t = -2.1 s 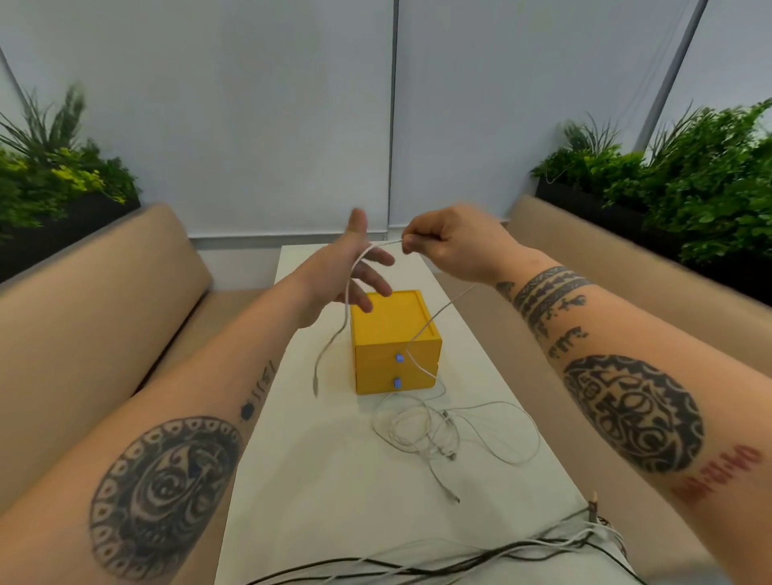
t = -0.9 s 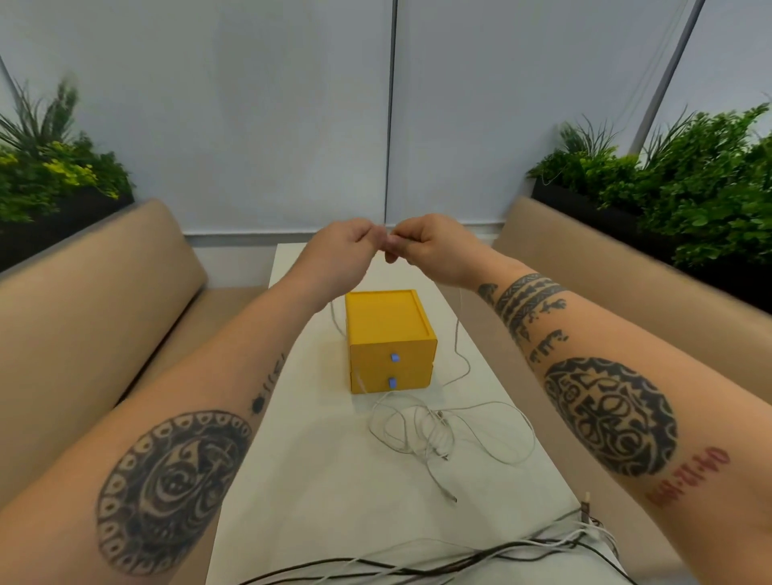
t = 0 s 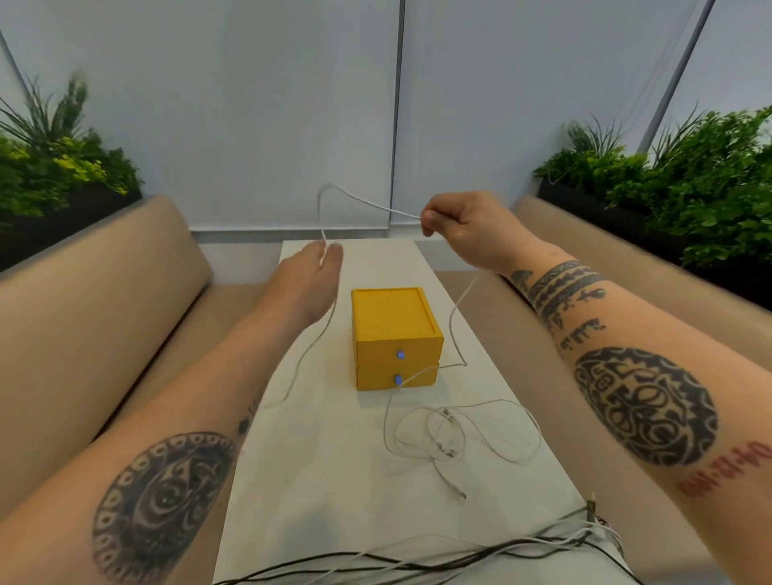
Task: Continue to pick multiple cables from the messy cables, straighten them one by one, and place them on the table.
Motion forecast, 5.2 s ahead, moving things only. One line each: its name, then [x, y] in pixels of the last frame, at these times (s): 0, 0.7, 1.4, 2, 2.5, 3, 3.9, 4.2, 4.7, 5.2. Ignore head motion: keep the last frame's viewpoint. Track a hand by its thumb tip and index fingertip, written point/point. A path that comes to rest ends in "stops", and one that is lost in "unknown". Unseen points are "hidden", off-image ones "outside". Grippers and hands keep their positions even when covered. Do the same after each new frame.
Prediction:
long white cable: [458, 308] [404, 239] [398, 209] [383, 249] [377, 249] [394, 253] [425, 237] [461, 294] [387, 362] [397, 311]
left hand: [336, 243]/[332, 253] [380, 227]/[386, 248] [362, 237]/[364, 232] [381, 223]/[394, 239] [309, 157]/[333, 171] [308, 324]/[315, 339] [448, 366]/[451, 375] [392, 358]/[397, 357] [351, 284]/[367, 284] [381, 234]/[399, 228]
right hand: [427, 212]/[426, 233] [413, 229]/[416, 250] [432, 202]/[425, 221] [439, 183]/[423, 182] [390, 353]/[390, 366] [424, 251]/[408, 253] [459, 179]/[437, 171] [499, 221]/[487, 211] [469, 363]/[452, 366] [477, 350]/[481, 365]

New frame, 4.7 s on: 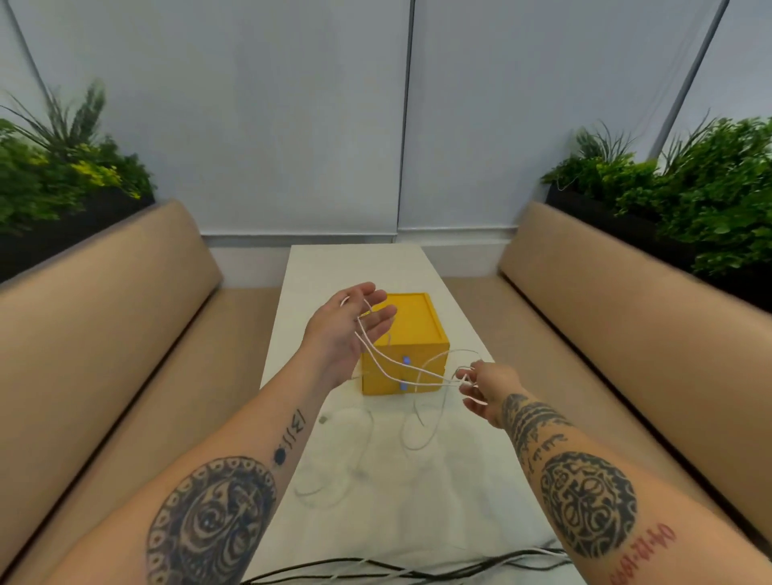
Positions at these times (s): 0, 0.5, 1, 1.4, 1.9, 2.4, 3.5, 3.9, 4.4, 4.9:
long white cable: [392, 368] [403, 317] [394, 345] [384, 372] [373, 368] [457, 400] [368, 389] [449, 371] [490, 355] [478, 345]
left hand: [357, 290]/[373, 290] [388, 240]/[405, 235] [404, 264]/[423, 264] [412, 304]/[428, 308] [366, 322]/[394, 341] [381, 292]/[396, 300] [375, 256]/[390, 264] [343, 217]/[352, 206] [339, 230]/[310, 226] [361, 260]/[369, 281]
right hand: [475, 370]/[458, 373] [483, 357]/[487, 372] [453, 285]/[405, 331] [413, 337]/[408, 333] [427, 301]/[420, 293] [418, 353]/[409, 345] [384, 288]/[381, 292] [415, 290]/[405, 311] [419, 255]/[413, 278] [417, 268]/[415, 292]

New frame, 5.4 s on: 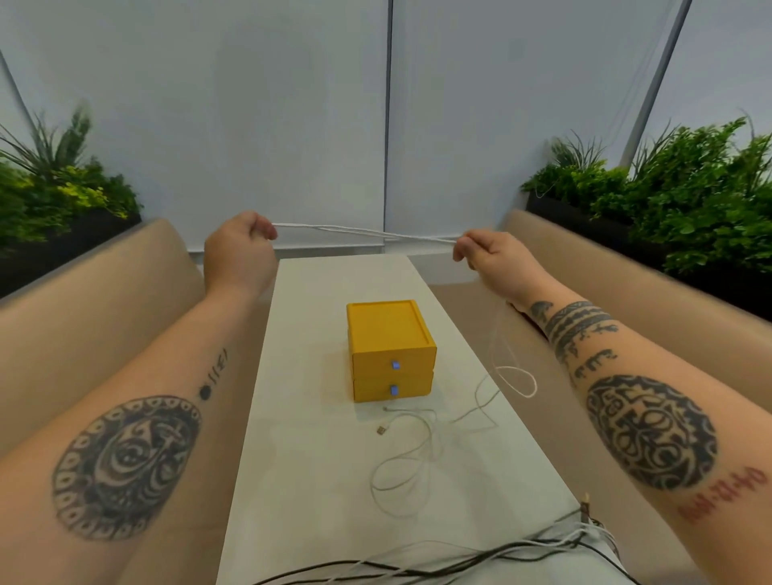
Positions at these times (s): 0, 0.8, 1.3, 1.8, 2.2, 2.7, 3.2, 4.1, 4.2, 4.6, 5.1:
long white cable: [422, 239] [405, 277] [406, 313] [425, 360] [441, 391] [420, 320] [407, 353] [413, 529] [414, 540] [422, 521] [422, 521]
left hand: [252, 234]/[273, 237] [381, 266]/[381, 293] [329, 291]/[334, 308] [306, 317]/[305, 336] [348, 331]/[351, 354] [396, 305]/[395, 322] [309, 339]/[306, 349] [224, 565]/[242, 566] outside/[247, 584] [356, 571]/[340, 531] [377, 568]/[358, 553]
right hand: [462, 239]/[457, 260] [419, 273]/[427, 297] [476, 330]/[486, 351] [544, 398]/[558, 420] [537, 417]/[539, 437] [435, 323]/[433, 349] [506, 367]/[519, 389] [567, 506]/[562, 514] [568, 514]/[562, 521] [483, 532]/[475, 490] [464, 558]/[467, 558]

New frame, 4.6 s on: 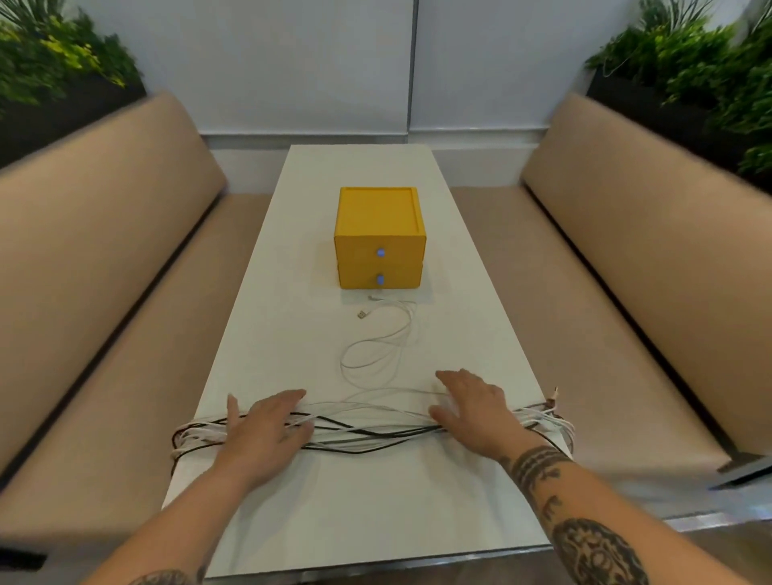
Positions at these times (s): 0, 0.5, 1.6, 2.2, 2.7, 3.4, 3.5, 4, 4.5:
short white USB cable: [378, 344] [378, 344] [387, 296] [382, 181] [452, 189] [451, 151] [453, 153] [469, 173] [453, 149]
left hand: [310, 420]/[303, 389] [328, 420]/[319, 409] [362, 314]/[367, 316] [348, 56]/[389, 80] [329, 13]/[348, 16] [284, 64]/[300, 56] [280, 87]/[295, 95] [312, 78]/[332, 72] [388, 127]/[399, 146]
right hand: [434, 406]/[438, 372] [411, 424]/[419, 425] [390, 259]/[385, 269] [409, 106]/[401, 113] [419, 130]/[411, 149] [440, 145]/[427, 165] [439, 135]/[431, 150] [446, 141]/[441, 148] [435, 120]/[434, 137]

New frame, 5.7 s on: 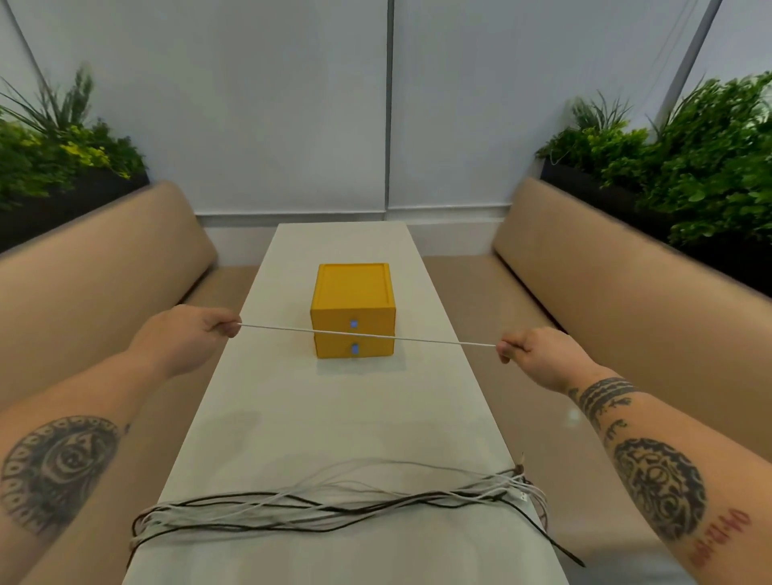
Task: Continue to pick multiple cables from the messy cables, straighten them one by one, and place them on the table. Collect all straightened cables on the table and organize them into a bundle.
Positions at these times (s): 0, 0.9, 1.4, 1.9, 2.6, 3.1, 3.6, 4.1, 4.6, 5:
short white USB cable: [368, 335] [355, 496] hidden hidden hidden hidden hidden hidden hidden hidden
bundle of black and white cables: [356, 505] [356, 505] [320, 504] [314, 514] [318, 516] [295, 486] [357, 341] [381, 285] [383, 343] [372, 358]
left hand: [229, 322]/[231, 337] [205, 504]/[229, 485] [234, 532]/[236, 513] [233, 527]/[234, 524] [224, 542]/[225, 536] [236, 464]/[240, 471] [242, 276]/[251, 278] [356, 234]/[379, 263] [371, 271]/[380, 277] [381, 308]/[386, 318]
right hand: [502, 343]/[511, 363] [493, 481]/[480, 472] [312, 516]/[312, 456] [288, 531]/[289, 533] [288, 522]/[287, 516] [247, 496]/[262, 479] [331, 297]/[333, 315] [387, 311]/[394, 319] [383, 379]/[381, 378] [425, 252]/[408, 269]

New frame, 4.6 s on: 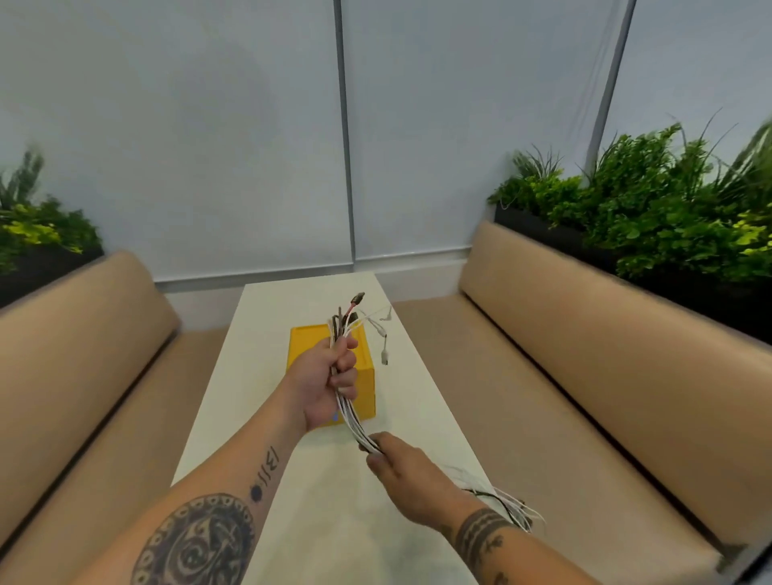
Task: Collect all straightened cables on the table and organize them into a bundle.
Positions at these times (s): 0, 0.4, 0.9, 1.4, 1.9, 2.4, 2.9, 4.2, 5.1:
bundle of black and white cables: [368, 444] [361, 470] [377, 461] [373, 473] [363, 489] [368, 458] [362, 461] [365, 473] [360, 495]
left hand: [344, 340]/[354, 346] [359, 380]/[364, 390] [366, 358]/[378, 380] [353, 383]/[360, 392] [346, 398]/[359, 405] [348, 364]/[363, 362] [332, 372]/[346, 389] [343, 375]/[356, 397] [355, 405]/[354, 422]
right hand: [367, 455]/[364, 452] [397, 316]/[382, 334] [381, 318]/[377, 327] [434, 287]/[418, 290] [403, 282]/[385, 281] [343, 358]/[333, 365] [363, 373]/[363, 370] [351, 366]/[355, 371] [359, 363]/[363, 386]

